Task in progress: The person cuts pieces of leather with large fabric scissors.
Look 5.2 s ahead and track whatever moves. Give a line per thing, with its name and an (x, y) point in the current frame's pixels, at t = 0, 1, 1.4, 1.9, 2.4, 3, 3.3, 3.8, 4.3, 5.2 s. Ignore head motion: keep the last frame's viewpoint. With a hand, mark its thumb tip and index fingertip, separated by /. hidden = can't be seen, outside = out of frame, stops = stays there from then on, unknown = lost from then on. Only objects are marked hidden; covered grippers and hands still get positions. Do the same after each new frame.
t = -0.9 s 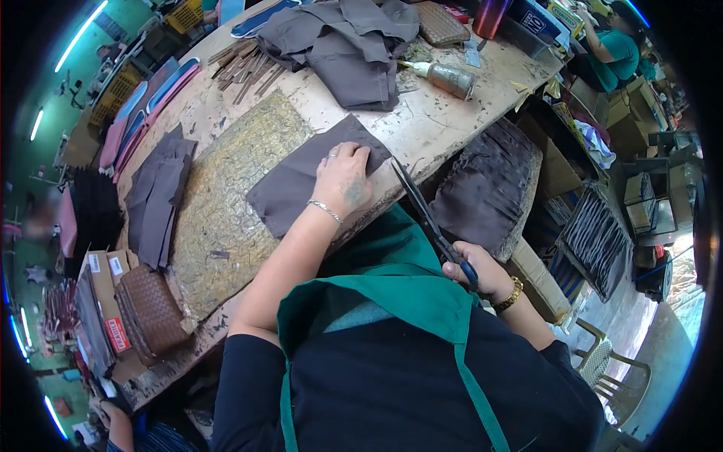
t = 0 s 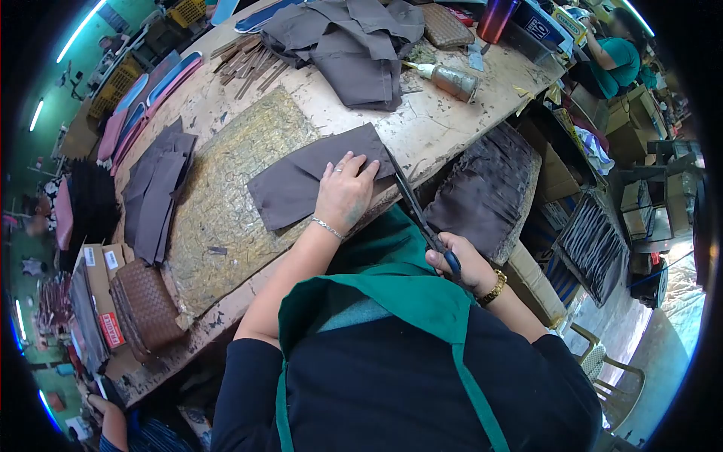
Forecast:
large black fabric scissors: (423, 220) (420, 220) (413, 207) (409, 195) (410, 195) (423, 186) (403, 198) (416, 208) (419, 209) (405, 164)
dark brown rectangular leather piece: (316, 175) (317, 175) (317, 176) (319, 175) (320, 176) (291, 137) (159, 214) (162, 204) stops
dark brown rectangular leather piece: (361, 75) (361, 75) (361, 75) (361, 75) (361, 75) (361, 75) (361, 75) (361, 75) (354, 85) (283, 210)
left hand: (370, 180)/(375, 165) (370, 181)/(376, 165) (371, 183)/(377, 166) (371, 186)/(379, 169) (371, 187)/(378, 169) (243, 147)/(241, 135) (129, 177)/(124, 168) (350, 83)/(341, 61) (344, 89)/(342, 83) (236, 234)/(234, 194)
right hand: (425, 253)/(433, 258) (417, 262)/(439, 262) (411, 239)/(429, 246) (406, 225)/(423, 237) (402, 224)/(424, 232) (425, 223)/(439, 227) (417, 248)/(433, 239) (428, 254)/(438, 257) (431, 255)/(440, 254) (409, 195)/(433, 198)

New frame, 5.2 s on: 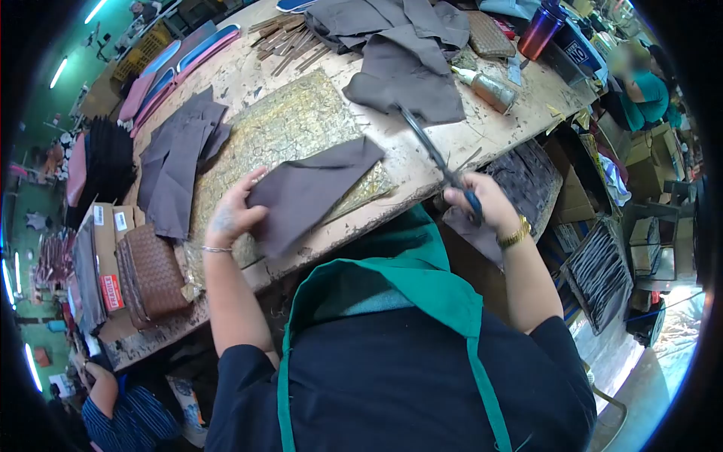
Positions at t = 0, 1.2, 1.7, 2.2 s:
large black fabric scissors: (441, 165) (432, 213) stops
dark brown rectangular leather piece: (311, 192) (278, 203) (325, 212) (327, 210)
left hand: (259, 210)/(262, 169) (347, 198)/(330, 165) (395, 229)/(396, 191) (388, 218)/(397, 185)
right hand: (441, 195)/(463, 202) (450, 254)/(457, 253) (443, 259)/(450, 256) (440, 260)/(448, 256)

